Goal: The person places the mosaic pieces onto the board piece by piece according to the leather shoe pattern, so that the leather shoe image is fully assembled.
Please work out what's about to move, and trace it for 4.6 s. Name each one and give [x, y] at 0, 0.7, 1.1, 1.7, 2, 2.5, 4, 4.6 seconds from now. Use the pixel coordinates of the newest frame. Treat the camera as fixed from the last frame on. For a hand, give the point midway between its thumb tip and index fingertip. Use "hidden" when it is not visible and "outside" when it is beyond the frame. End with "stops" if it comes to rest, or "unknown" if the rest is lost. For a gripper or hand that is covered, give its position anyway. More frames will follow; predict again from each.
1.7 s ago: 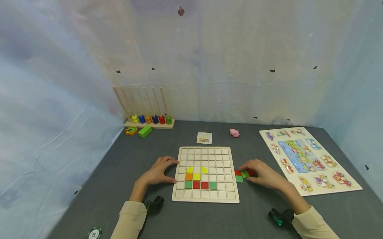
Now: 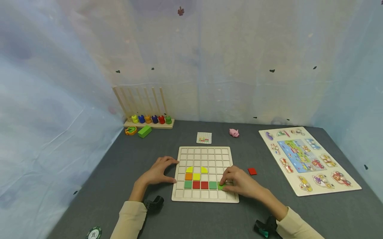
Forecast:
darker green square tile: [239, 179] [239, 179] [239, 179] [239, 179] [226, 175] [207, 178] stops
right hand: [219, 190] [234, 178] [235, 181] [235, 180] [223, 177] [205, 181] [225, 169] [245, 171]

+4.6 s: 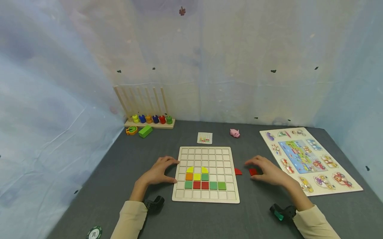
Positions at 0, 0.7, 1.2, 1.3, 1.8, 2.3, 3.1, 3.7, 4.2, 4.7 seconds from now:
red square tile: [253, 172] [251, 169] [228, 170] [224, 172] [214, 177] stops
red slanted-edge tile: [238, 172] [238, 172] [238, 172] hidden hidden hidden [237, 170] [236, 167] [222, 175] hidden
right hand: [246, 172] [247, 170] [225, 172] [221, 174] [211, 180] [213, 177] [233, 170] [232, 170] [219, 176] unknown

